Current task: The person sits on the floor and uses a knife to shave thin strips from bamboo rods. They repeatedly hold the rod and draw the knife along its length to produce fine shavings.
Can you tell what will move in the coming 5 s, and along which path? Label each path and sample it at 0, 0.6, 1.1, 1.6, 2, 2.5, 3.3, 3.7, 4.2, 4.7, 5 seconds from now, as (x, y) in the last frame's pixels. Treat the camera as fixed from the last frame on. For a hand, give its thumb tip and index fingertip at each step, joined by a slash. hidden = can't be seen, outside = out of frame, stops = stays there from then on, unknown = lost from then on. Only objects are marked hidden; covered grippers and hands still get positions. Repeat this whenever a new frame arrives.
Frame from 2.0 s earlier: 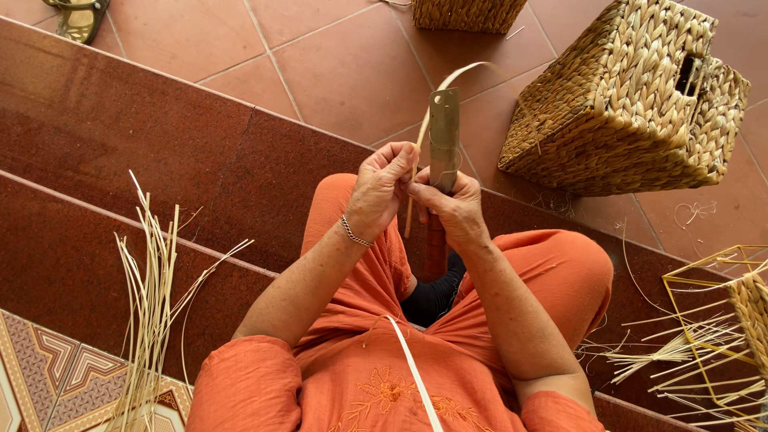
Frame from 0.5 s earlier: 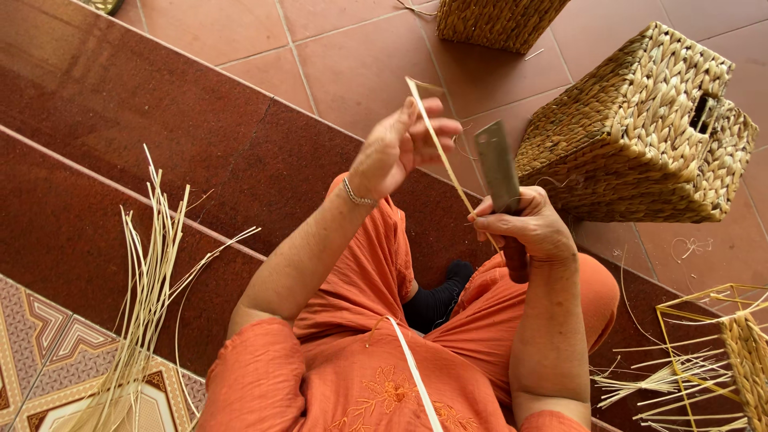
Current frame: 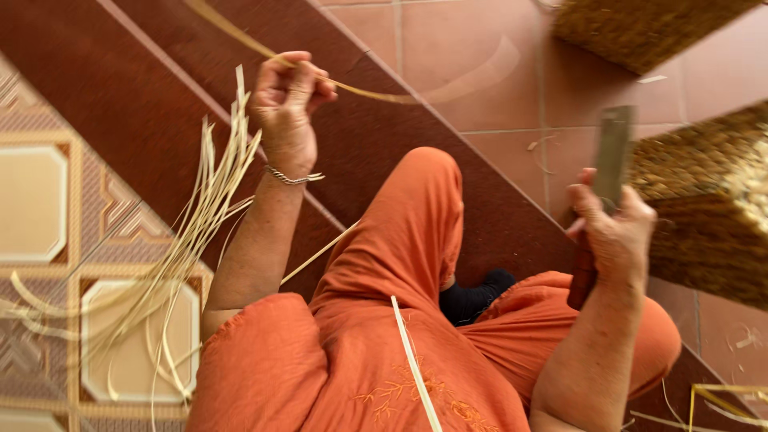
knife with wooden handle: (604, 204) (575, 195) (573, 205) (556, 221) (553, 233) (514, 225) (511, 233) (536, 232) (585, 238) (615, 243) (651, 250)
thin bamboo strip: (336, 84) (182, 238) hidden hidden hidden hidden hidden hidden hidden hidden hidden
thin bamboo strip: (415, 366) (415, 366) (415, 366) (578, 163) (515, 135) (524, 168) (507, 181) (501, 187) (476, 182) (449, 171) (436, 166)
left hand: (303, 67)/(305, 62) (152, 210)/(179, 216) (284, 371)/(369, 281) (467, 206)/(475, 207) (460, 187)/(468, 186) (437, 203)/(446, 191) (473, 208)/(479, 198) (458, 211)/(463, 202) (416, 197)/(422, 189) (374, 176)/(381, 170) (365, 164)/(371, 160)
right hand: (576, 187)/(581, 178) (562, 173)/(552, 173) (575, 177)/(575, 168) (556, 200)/(553, 182) (562, 213)/(537, 166) (518, 209)/(516, 173) (513, 215)/(514, 199) (542, 212)/(545, 201) (595, 217)/(600, 205) (630, 225)/(637, 211) (674, 229)/(679, 221)

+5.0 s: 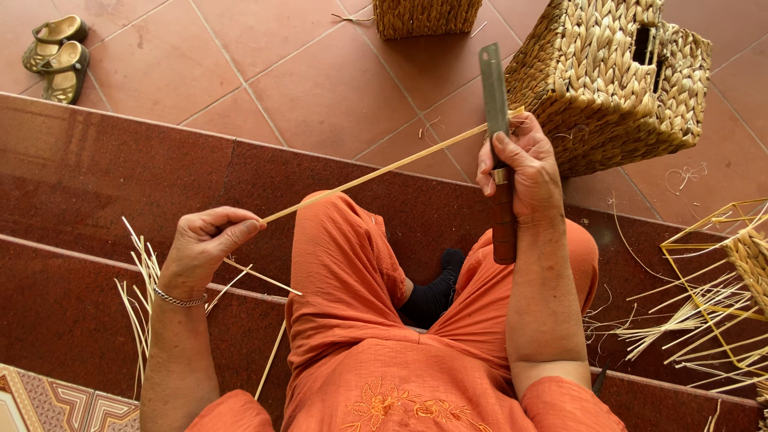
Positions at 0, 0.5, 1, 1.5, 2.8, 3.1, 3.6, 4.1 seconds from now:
knife with wooden handle: (499, 156) (490, 151) (482, 155) (419, 193) (393, 195) (395, 197) (413, 181) (410, 186)
thin bamboo strip: (342, 188) (376, 153) (339, 127) (422, 95) (404, 145) (401, 147) (388, 162) (380, 172)
left hand: (252, 226)/(256, 219) (365, 212)/(364, 204) (293, 125)/(306, 120) (365, 173)/(375, 163) (311, 229)/(318, 212) (321, 223)/(325, 213) (288, 242)/(297, 237) (306, 244)/(312, 226)
right hand: (501, 131)/(501, 122) (494, 127)/(498, 117) (492, 127)/(490, 123) (416, 180)/(401, 144) (385, 182)/(380, 166) (388, 181)/(383, 168) (410, 164)/(406, 151) (404, 173)/(400, 162)

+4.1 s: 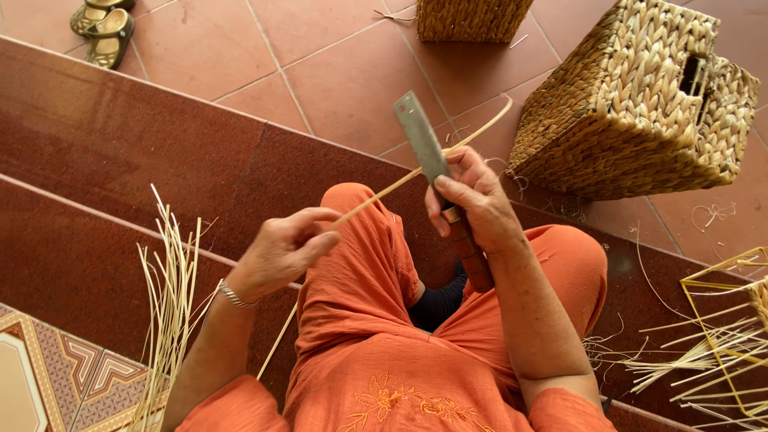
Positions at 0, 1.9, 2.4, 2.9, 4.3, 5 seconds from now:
knife with wooden handle: (444, 192) (550, 177) hidden hidden (544, 206) (598, 234)
long bamboo rod: (278, 340) (278, 340) (278, 340) (277, 325) hidden (486, 157)
right hand: (440, 178)/(437, 166) (566, 107)/(552, 105) unknown

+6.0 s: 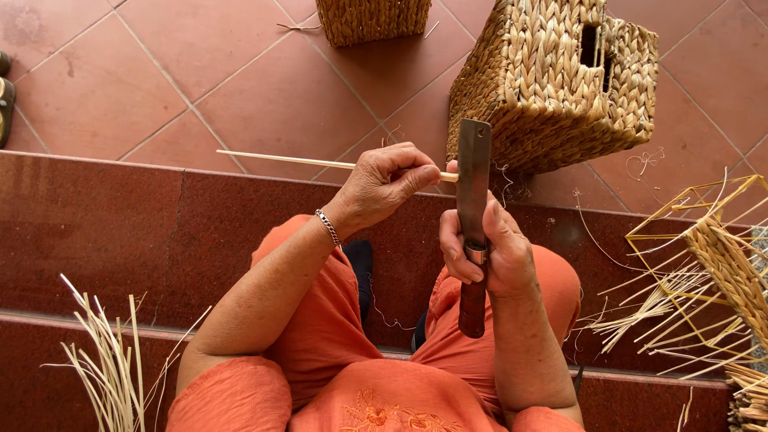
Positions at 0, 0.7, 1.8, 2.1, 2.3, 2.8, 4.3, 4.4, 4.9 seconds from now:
knife with wooden handle: (473, 228) (466, 230) (485, 203) (477, 209) (468, 214) (495, 223) (466, 222) (473, 220) (480, 217)
long bamboo rod: (342, 164) (348, 169) (343, 152) (333, 167) (343, 182) (366, 186) (386, 189) (385, 189) (392, 200)
left hand: (435, 174)/(435, 175) (431, 181)/(432, 181) (448, 162)/(440, 163) (447, 178)/(435, 180) (449, 187)/(436, 193) (429, 192)/(422, 198) (432, 198)/(432, 197) (430, 195)/(430, 193) (426, 197)/(424, 205)
right hand: (501, 200)/(453, 166) (493, 205)/(447, 172) (514, 176)/(449, 164) (510, 185)/(448, 178) (498, 190)/(438, 184) (528, 208)/(452, 179) (491, 207)/(445, 188) (501, 203)/(456, 184) (499, 197)/(449, 184)

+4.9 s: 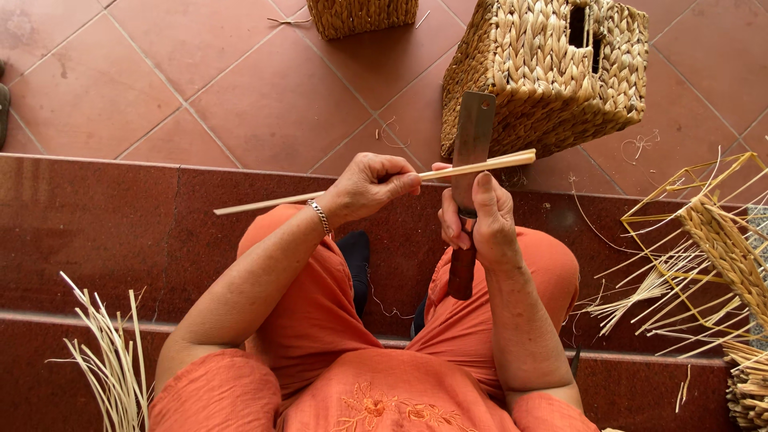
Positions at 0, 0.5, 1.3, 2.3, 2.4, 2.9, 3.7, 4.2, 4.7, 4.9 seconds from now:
knife with wooden handle: (468, 197) (472, 170) (488, 150) (470, 147) (469, 147) (463, 144) (482, 145) (471, 148) (393, 214) (389, 209)
long bamboo rod: (382, 184) (422, 167) (427, 163) (456, 129) (456, 127) (429, 144) (370, 186) (361, 200) (376, 188) (389, 176)
left hand: (417, 182)/(415, 190) (393, 154)/(396, 149) (422, 153)/(419, 139) (449, 117)/(438, 119) (441, 123)/(432, 126) (394, 151)/(389, 152) (206, 222)/(203, 225) (191, 211)/(195, 214) (282, 173)/(265, 157) (381, 186)/(347, 148)
right hand: (486, 176)/(437, 166) (477, 141)/(450, 147) (472, 137)/(463, 132) (453, 130)/(447, 136) (453, 129)/(446, 136) (450, 121)/(441, 127) (473, 122)/(469, 125) (460, 126)/(458, 127) (376, 194)/(369, 190) (372, 194)/(362, 193)

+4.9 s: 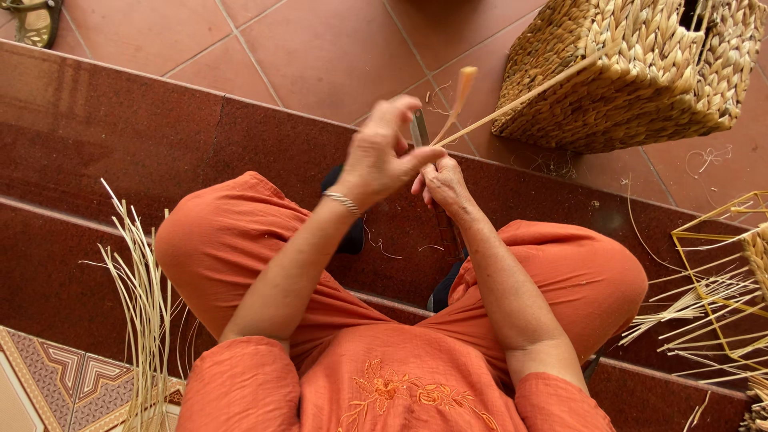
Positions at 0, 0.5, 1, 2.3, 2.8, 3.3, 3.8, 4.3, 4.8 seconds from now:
knife with wooden handle: (434, 178) (437, 162) (456, 181) (477, 118) (509, 144) (484, 207) (578, 278) (606, 281) (516, 169)
long bamboo rod: (442, 143) (423, 153) (387, 173) (493, 69) (523, 128) (533, 222) outside (747, 370) (529, 194)
left hand: (440, 149)/(412, 101) (393, 135)/(399, 146) (298, 153)/(314, 161) (409, 97)/(406, 93) (417, 124)/(419, 117) (412, 193)/(413, 166) (309, 276)/(318, 251) (293, 279)/(297, 255) (419, 220)/(405, 202)
right hand: (420, 159)/(409, 155) (426, 149)/(419, 150) (442, 147)/(437, 153) (464, 104)/(450, 77) (501, 133)/(480, 108) (462, 233)/(440, 205) (493, 320)/(475, 298) (497, 305)/(492, 280) (527, 195)/(520, 181)

